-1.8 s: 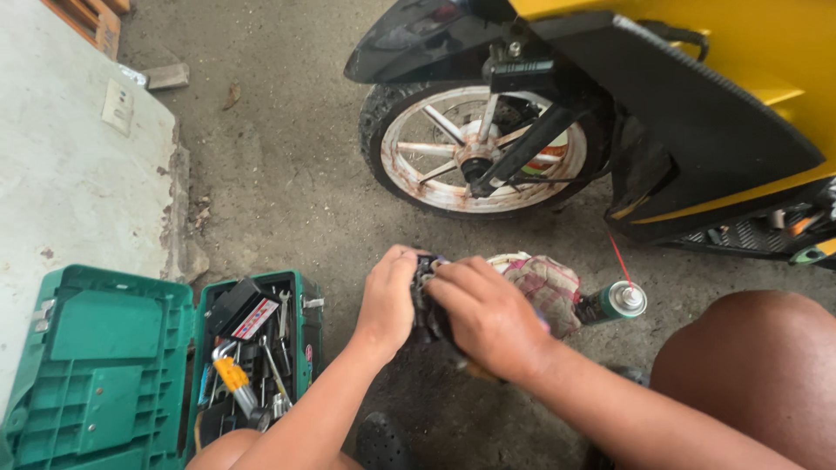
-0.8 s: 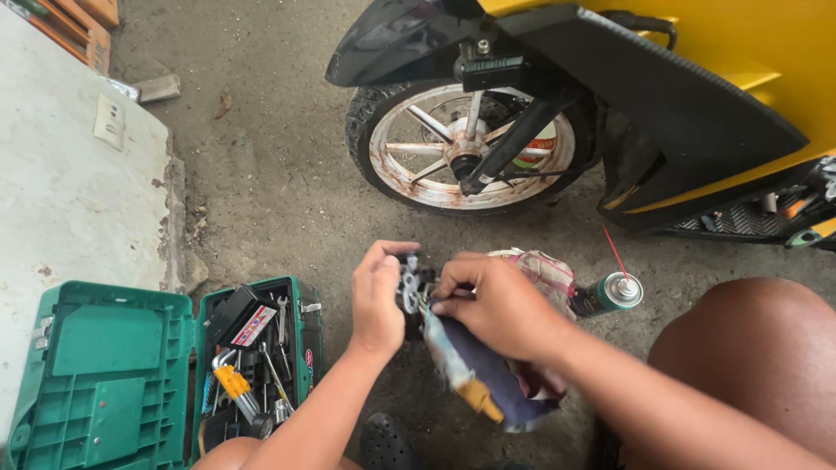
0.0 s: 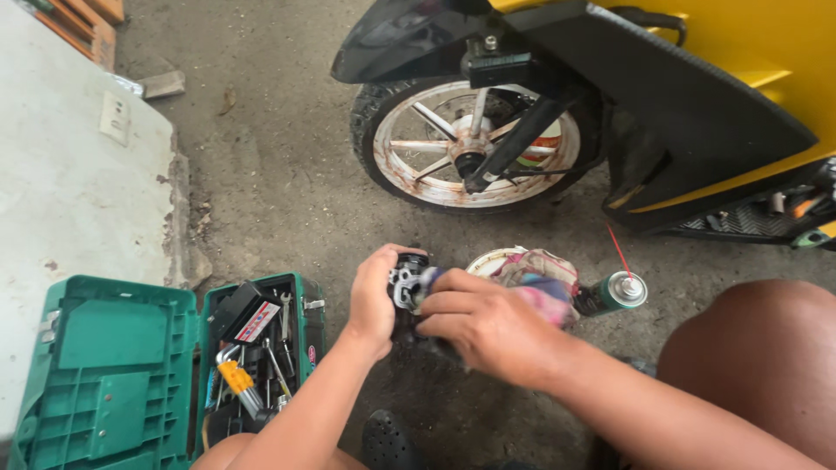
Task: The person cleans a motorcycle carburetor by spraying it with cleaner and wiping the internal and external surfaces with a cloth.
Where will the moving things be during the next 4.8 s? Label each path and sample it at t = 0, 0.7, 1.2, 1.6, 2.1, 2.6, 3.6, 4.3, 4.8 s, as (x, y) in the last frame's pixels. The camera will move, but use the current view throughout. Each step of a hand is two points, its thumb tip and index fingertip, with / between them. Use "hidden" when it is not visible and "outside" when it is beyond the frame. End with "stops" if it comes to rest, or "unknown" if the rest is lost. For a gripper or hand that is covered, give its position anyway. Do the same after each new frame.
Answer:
metal carburetor body: (408, 290) (392, 290) (378, 285) (404, 283) (382, 292) (395, 291) (397, 284) (407, 293) (397, 289)
multicolored purple and pink cloth: (522, 303) (550, 306) (473, 374) (433, 372) (457, 371) (424, 370) (470, 379) (473, 370) (432, 366)
left hand: (388, 252)/(419, 257) (366, 248)/(403, 253) (345, 242)/(385, 242) (384, 255)/(411, 253) (357, 246)/(398, 247) (384, 255)/(418, 261) (374, 251)/(398, 252) (389, 256)/(419, 259) (383, 254)/(418, 260)
right hand: (456, 343)/(426, 329) (461, 307)/(444, 296) (434, 317)/(429, 301) (416, 328)/(405, 304) (442, 312)/(429, 299) (415, 327)/(395, 304) (437, 281)/(445, 272) (439, 281)/(445, 272) (408, 312)/(398, 294)

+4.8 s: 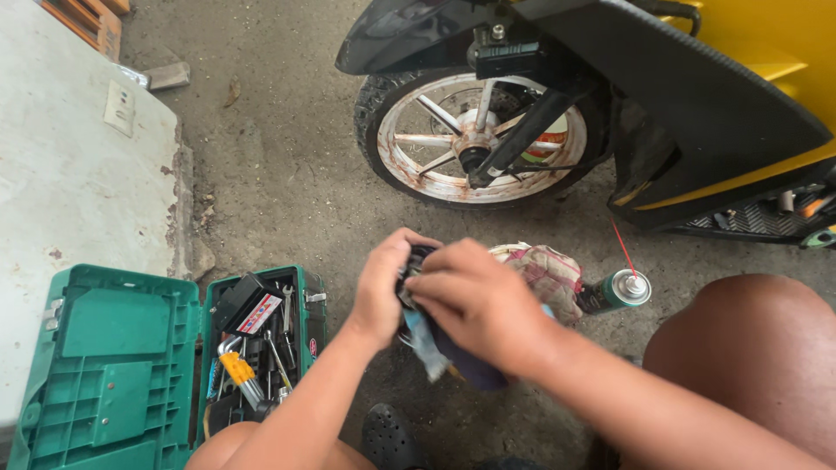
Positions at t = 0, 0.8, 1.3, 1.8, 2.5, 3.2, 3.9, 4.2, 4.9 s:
metal carburetor body: (410, 281) (411, 284) (418, 279) (430, 268) (440, 262) (363, 289) (404, 307) (408, 308) (432, 311)
multicolored purple and pink cloth: (457, 352) (544, 317) (561, 307) (561, 307) (561, 307) (588, 262) (504, 330) (472, 343) (453, 269)
left hand: (398, 245)/(432, 252) (390, 233)/(421, 250) (400, 229)/(428, 247) (406, 223)/(440, 237) (407, 214)/(446, 225) (324, 242)/(363, 260) (363, 248)/(427, 259) (368, 241)/(440, 256) (416, 246)/(457, 253)
right hand: (422, 303)/(413, 285) (510, 271)/(508, 257) (614, 227)/(625, 233) (797, 205)/(799, 197) (586, 292)/(590, 271) (578, 217)/(567, 192) (498, 284)/(493, 262) (473, 311)/(460, 285) (458, 317)/(443, 293)

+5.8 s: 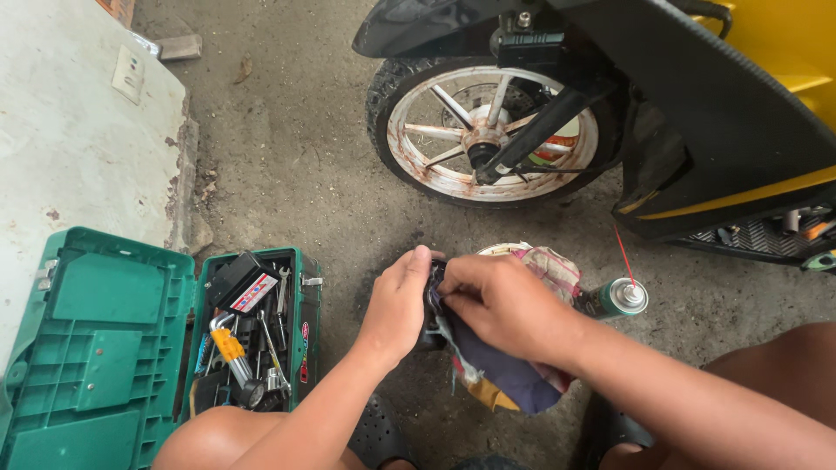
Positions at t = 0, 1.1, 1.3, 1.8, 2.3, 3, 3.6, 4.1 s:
metal carburetor body: (432, 307) (409, 284) (413, 291) (417, 303) (457, 312) (466, 298) (452, 277) (440, 276)
multicolored purple and pink cloth: (499, 366) (527, 348) (515, 345) (504, 315) (533, 325) (550, 284) (519, 259) (508, 252)
left hand: (419, 248)/(442, 263) (381, 226)/(430, 235) (384, 228)/(438, 238) (401, 239)/(442, 248) (446, 252)/(483, 268) (457, 243)/(489, 269) (440, 224)/(469, 233) (425, 221)/(449, 222)
right hand: (450, 303)/(445, 291) (480, 280)/(484, 272) (475, 279)/(477, 266) (436, 310)/(424, 291) (483, 260)/(480, 244) (785, 271)/(790, 265) (833, 191)/outside (768, 193)/(808, 150)

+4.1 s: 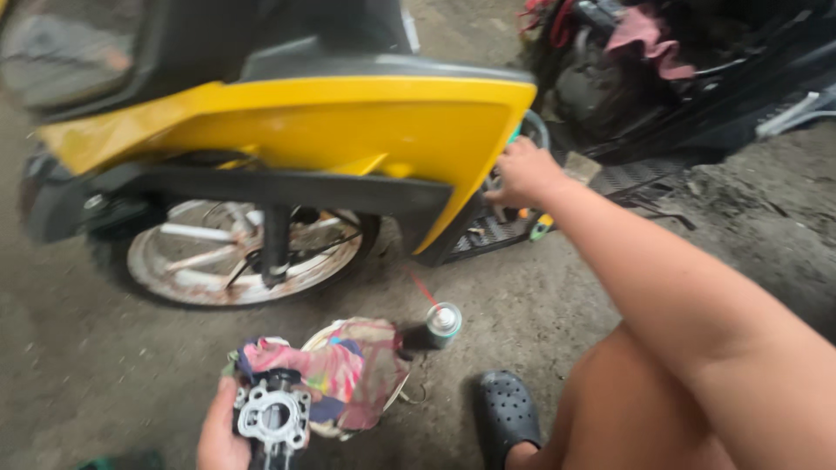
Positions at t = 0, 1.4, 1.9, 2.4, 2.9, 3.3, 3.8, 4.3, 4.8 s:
metal carburetor body: (273, 416) outside outside outside outside outside outside outside outside
multicolored purple and pink cloth: (307, 369) outside outside outside outside outside outside outside outside
left hand: (226, 376)/(261, 355) outside outside outside outside outside outside outside outside
right hand: (487, 200)/(493, 159) (157, 435)/(152, 437) outside outside outside outside outside outside outside

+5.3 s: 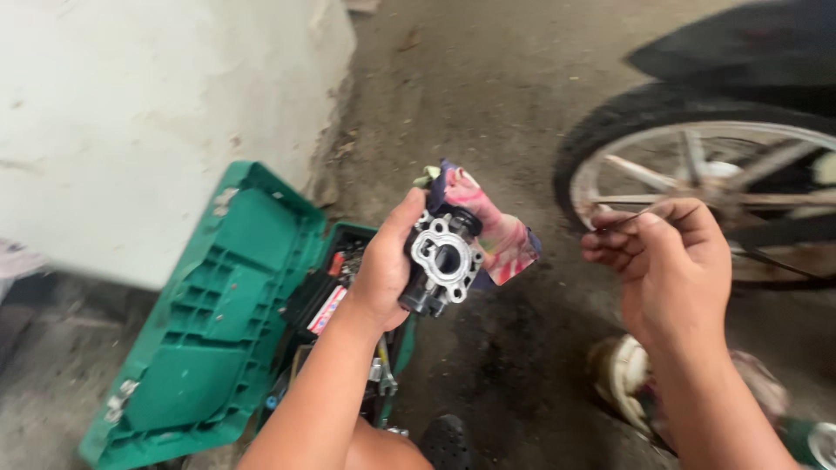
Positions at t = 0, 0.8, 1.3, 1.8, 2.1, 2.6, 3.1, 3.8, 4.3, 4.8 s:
metal carburetor body: (440, 260) (647, 415) (643, 418) (647, 422) (643, 422) (641, 419) (648, 424) (523, 338) (471, 316) (558, 325)
multicolored purple and pink cloth: (483, 219) (705, 331) (698, 337) (703, 342) (696, 342) (699, 344) (701, 344) (551, 286) (485, 263) (570, 260)
small thin metal pick: (614, 226) (682, 416) (676, 424) (674, 431) (672, 435) (677, 439) (687, 417) (631, 339) hidden hidden
left hand: (416, 190)/(469, 218) (633, 334)/(665, 299) (627, 340)/(659, 310) (633, 344)/(663, 307) (628, 343)/(659, 313) (631, 340)/(659, 314) (636, 344)/(666, 323) (488, 276)/(529, 274) (427, 259)/(463, 247) (545, 263)/(558, 259)
right hand: (634, 220)/(640, 211) (699, 439)/(728, 439) (686, 441)/(715, 452) (690, 448)/(717, 469) (690, 448)/outside (695, 445)/outside (692, 433)/(714, 446) (639, 319)/(648, 322) (452, 270)/(454, 273) (764, 374)/(775, 366)

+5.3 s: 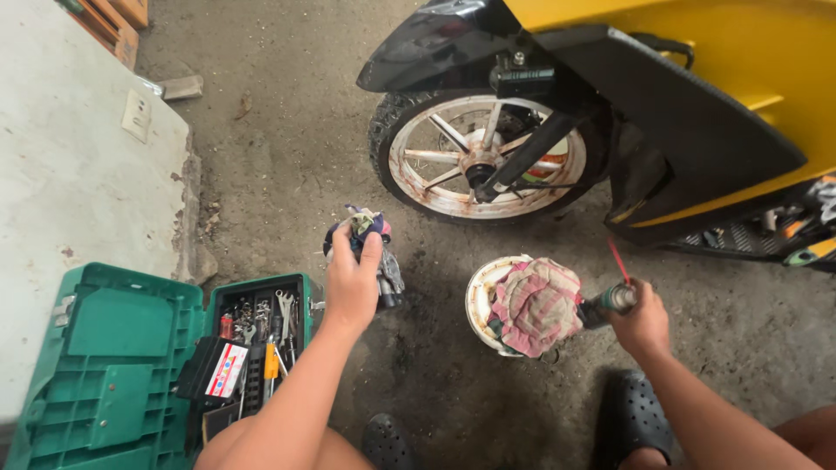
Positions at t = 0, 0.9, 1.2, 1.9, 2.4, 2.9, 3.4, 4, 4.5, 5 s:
metal carburetor body: (388, 277) (372, 251) (372, 259) (378, 263) (381, 263) (377, 253) (377, 239) (385, 246) (390, 265) (453, 312)
multicolored purple and pink cloth: (362, 228) (361, 211) (364, 219) (369, 224) (370, 226) (366, 224) (355, 212) (365, 211) (382, 218) (489, 299)
spray can with red straw: (611, 303) (502, 321) (478, 318) (472, 327) (474, 329) (478, 333) (621, 259) (624, 301) (631, 302) (661, 298)
left hand: (374, 233)/(357, 219) (364, 209)/(351, 212) (371, 218)/(354, 219) (380, 224)/(366, 228) (385, 227)/(364, 226) (398, 233)/(369, 215) (399, 232)/(361, 203) (409, 245)/(376, 202) (397, 224)/(379, 213) (455, 260)/(473, 268)
right hand: (602, 311)/(634, 279) (512, 272)/(522, 228) (445, 309)/(462, 255) (438, 314)/(452, 267) (440, 316)/(453, 268) (442, 321)/(454, 272) (596, 265)/(627, 210) (614, 307)/(650, 279) (627, 295)/(679, 276) (507, 252)/(494, 214)

